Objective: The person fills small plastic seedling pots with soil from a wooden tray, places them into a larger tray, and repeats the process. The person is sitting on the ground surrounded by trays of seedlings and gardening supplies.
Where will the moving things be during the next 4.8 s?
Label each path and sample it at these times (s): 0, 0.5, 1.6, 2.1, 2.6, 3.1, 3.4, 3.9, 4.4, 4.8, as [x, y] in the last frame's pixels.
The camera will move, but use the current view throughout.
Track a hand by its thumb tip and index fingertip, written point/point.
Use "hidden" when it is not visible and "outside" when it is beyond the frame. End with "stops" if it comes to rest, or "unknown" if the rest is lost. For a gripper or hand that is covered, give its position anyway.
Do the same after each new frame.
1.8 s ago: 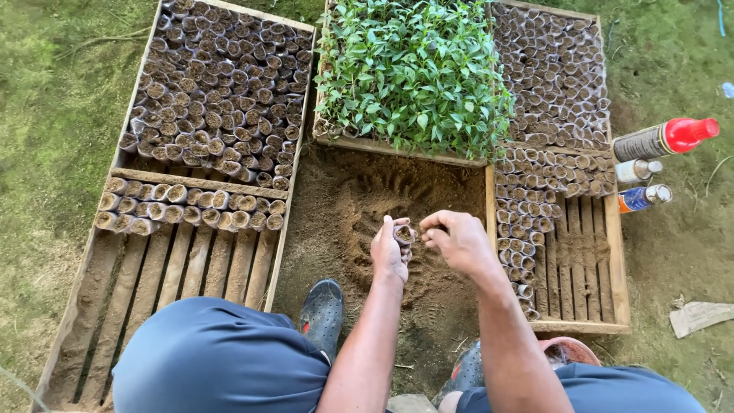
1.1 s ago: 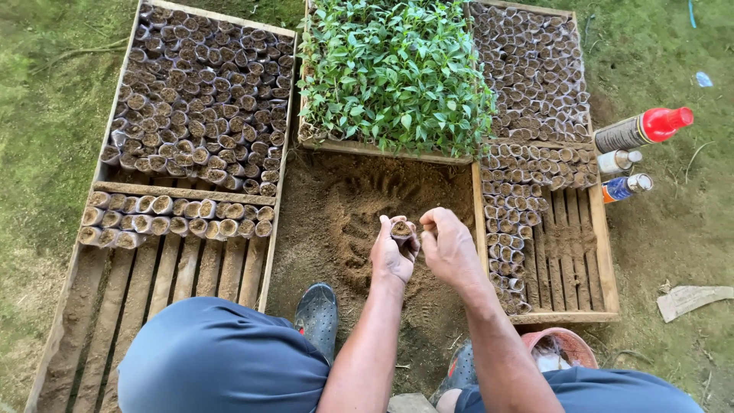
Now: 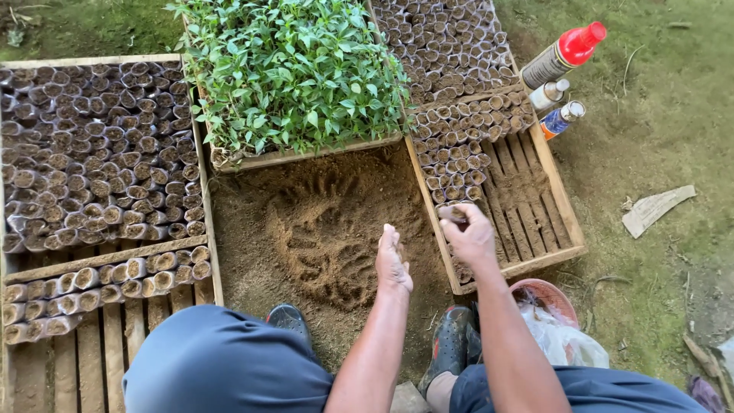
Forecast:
small soil-filled plastic seedling pot: [452, 215] [491, 210] [490, 213] hidden hidden hidden hidden hidden hidden hidden
small translucent plastic seedling pot: hidden hidden hidden hidden hidden hidden hidden [534, 286] [464, 251] [439, 220]
left hand: [385, 226]/[389, 229] [388, 232]/[384, 233] [380, 235]/[379, 239] [391, 249]/[404, 264] [423, 245]/[407, 252] [446, 255]/[422, 258] [444, 252]/[422, 256] [453, 258]/[448, 263] [459, 248]/[455, 243] [423, 221]/[418, 218]
right hand: [444, 225]/[449, 211] [482, 217]/[490, 208] [483, 208]/[485, 208] [499, 218]/[507, 212] [537, 275]/[533, 271] [521, 305]/[518, 299] [525, 304]/[521, 307] [538, 290]/[534, 288] [471, 250]/[471, 249] [464, 209]/[466, 197]

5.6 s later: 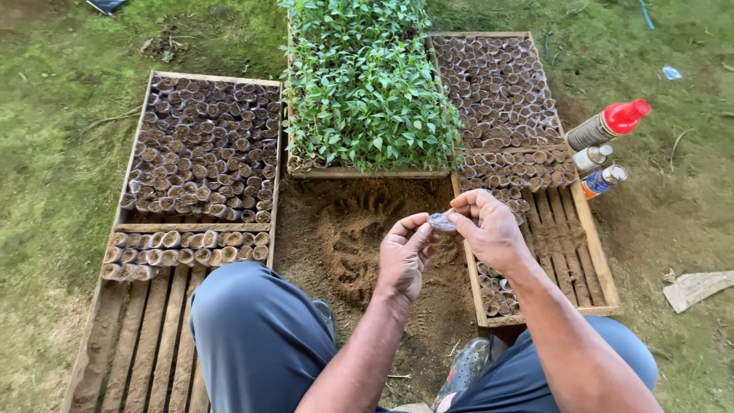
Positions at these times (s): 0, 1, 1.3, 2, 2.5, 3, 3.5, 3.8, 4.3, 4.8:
small translucent plastic seedling pot: [442, 221] [430, 226] [429, 228] [430, 227] [432, 228] [432, 228] [430, 231] [422, 229] [421, 237] [416, 236]
left hand: [427, 225]/[423, 216] [420, 222]/[424, 223] [418, 220]/[423, 225] [429, 231]/[414, 218] [421, 230]/[412, 218] [430, 230]/[423, 219] [427, 229]/[421, 219] [417, 231]/[410, 226] [415, 238]/[405, 226] [409, 228]/[411, 225]
right hand: [453, 213]/[453, 201] [456, 214]/[452, 207] [440, 225]/[441, 213] [449, 215]/[451, 204] [449, 221]/[450, 212] [441, 229]/[442, 223] [439, 229]/[438, 225] [440, 222]/[443, 218] [440, 244]/[424, 237] [415, 243]/[422, 245]

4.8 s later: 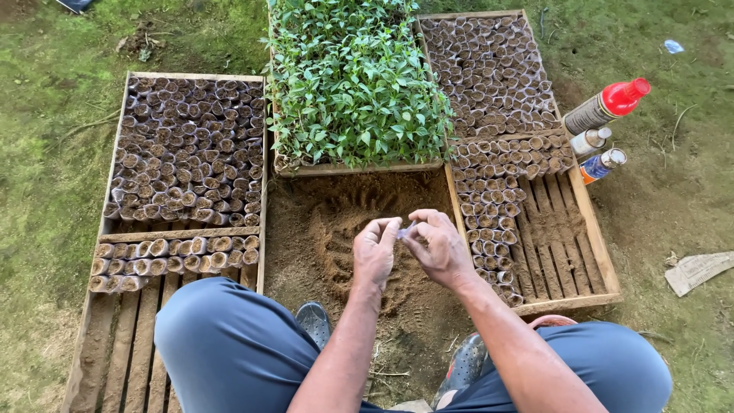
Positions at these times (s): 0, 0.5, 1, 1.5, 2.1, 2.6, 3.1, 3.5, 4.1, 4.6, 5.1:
small translucent plastic seedling pot: [405, 232] [394, 233] [386, 236] [380, 236] [377, 227] [384, 230] [377, 240] [364, 237] [312, 236] [332, 245] [349, 249]
left hand: [396, 225]/[399, 221] [378, 225]/[385, 228] [378, 234]/[380, 234] [361, 222]/[380, 224] [362, 224]/[379, 220] [363, 232]/[383, 228] [357, 225]/[376, 221] [345, 229]/[360, 226] [291, 235]/[306, 226] [312, 239]/[327, 234] [330, 236]/[344, 235]
right hand: [404, 239]/[412, 241] [388, 250]/[391, 245] [378, 250]/[380, 231] [373, 252]/[374, 231] [380, 242]/[381, 209] [378, 237]/[377, 233] [375, 255]/[374, 238] [380, 237]/[372, 217] [348, 299]/[334, 283] [358, 283]/[359, 261] [378, 273]/[377, 268]

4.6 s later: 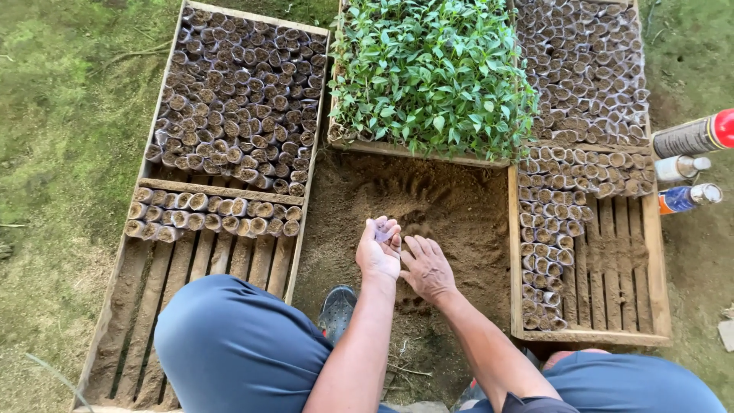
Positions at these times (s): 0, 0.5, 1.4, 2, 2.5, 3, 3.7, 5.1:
small translucent plastic seedling pot: [383, 232] [399, 238] [418, 241] [416, 240] [414, 237] [410, 235] [409, 238] [412, 241]
left hand: [363, 220]/[380, 219] [382, 221]/[396, 223] [406, 224]/[416, 227] [405, 221]/[416, 224] [400, 218]/[413, 220] [377, 219]/[412, 220] [378, 219]/[410, 228] [383, 221]/[410, 226]
right hand: [399, 274]/[404, 252] [419, 267]/[419, 261] [429, 246]/[420, 240] [436, 244]/[428, 240] [420, 249]/[420, 241] [416, 247]/[419, 243] [412, 252]/[415, 240] [443, 244]/[438, 238]

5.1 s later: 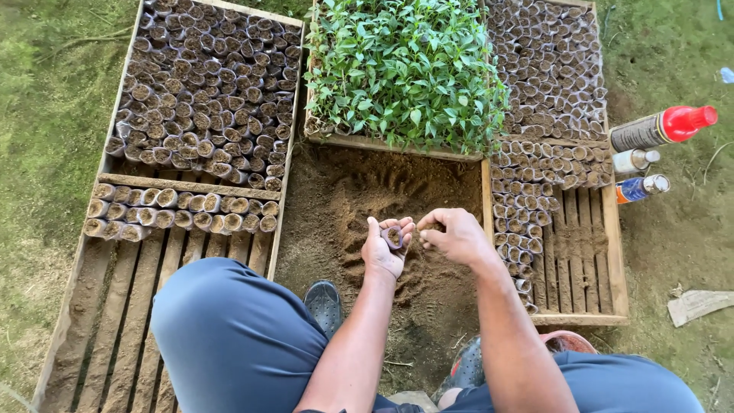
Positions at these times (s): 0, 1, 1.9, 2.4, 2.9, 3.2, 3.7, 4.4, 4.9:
small translucent plastic seedling pot: [393, 236] [401, 239] [396, 232] [378, 233] [386, 233] [396, 234] [400, 237] [387, 232] [399, 223]
left hand: [364, 217]/[391, 222] [374, 212]/[399, 218] [374, 211]/[397, 217] [354, 217]/[379, 219] [367, 212]/[387, 220] [378, 213]/[396, 222] [382, 215]/[400, 225] [365, 212]/[386, 220] [383, 201]/[399, 206]
right hand: [426, 238]/[420, 232] [415, 244]/[400, 245] [404, 235]/[396, 232] [411, 260]/[426, 250] [412, 256]/[409, 251] [425, 236]/[418, 230] [411, 237]/[399, 235] [427, 235]/[415, 228] [396, 238]/[400, 211]

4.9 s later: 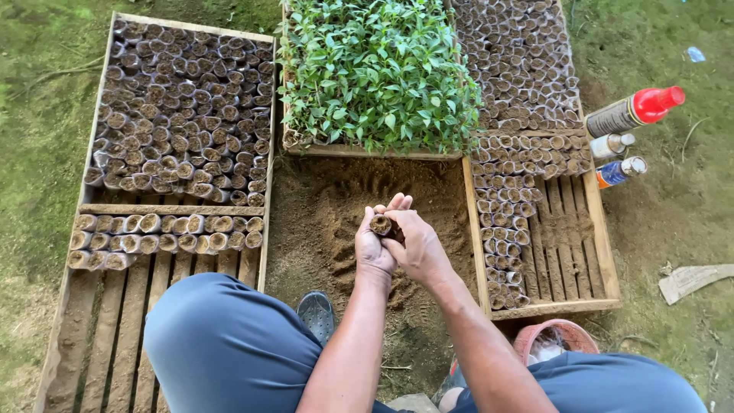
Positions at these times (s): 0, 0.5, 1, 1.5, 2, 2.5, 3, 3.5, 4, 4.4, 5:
small translucent plastic seedling pot: [383, 226] [435, 228] [490, 251] [534, 267] [532, 262] [531, 263] [534, 265] [532, 266] hidden hidden hidden
left hand: [366, 205]/[382, 209] [414, 212]/[433, 201] [449, 226]/[466, 227] [438, 243]/[434, 247] [441, 239]/[435, 245] [438, 239]/[436, 244] [435, 238]/[435, 244] [433, 239]/[434, 246] [441, 252]/[447, 261] [467, 260]/[455, 252] [514, 282]/[482, 270]
right hand: [381, 241]/[382, 213] [429, 242]/[435, 212] [480, 254]/[481, 237] [522, 269]/[528, 261] [530, 260]/[531, 256] [523, 259]/[530, 256] [529, 259]/[530, 258] [530, 263]/[528, 261] [538, 262]/[537, 264] [560, 281]/[562, 282] [557, 344]/[551, 338]

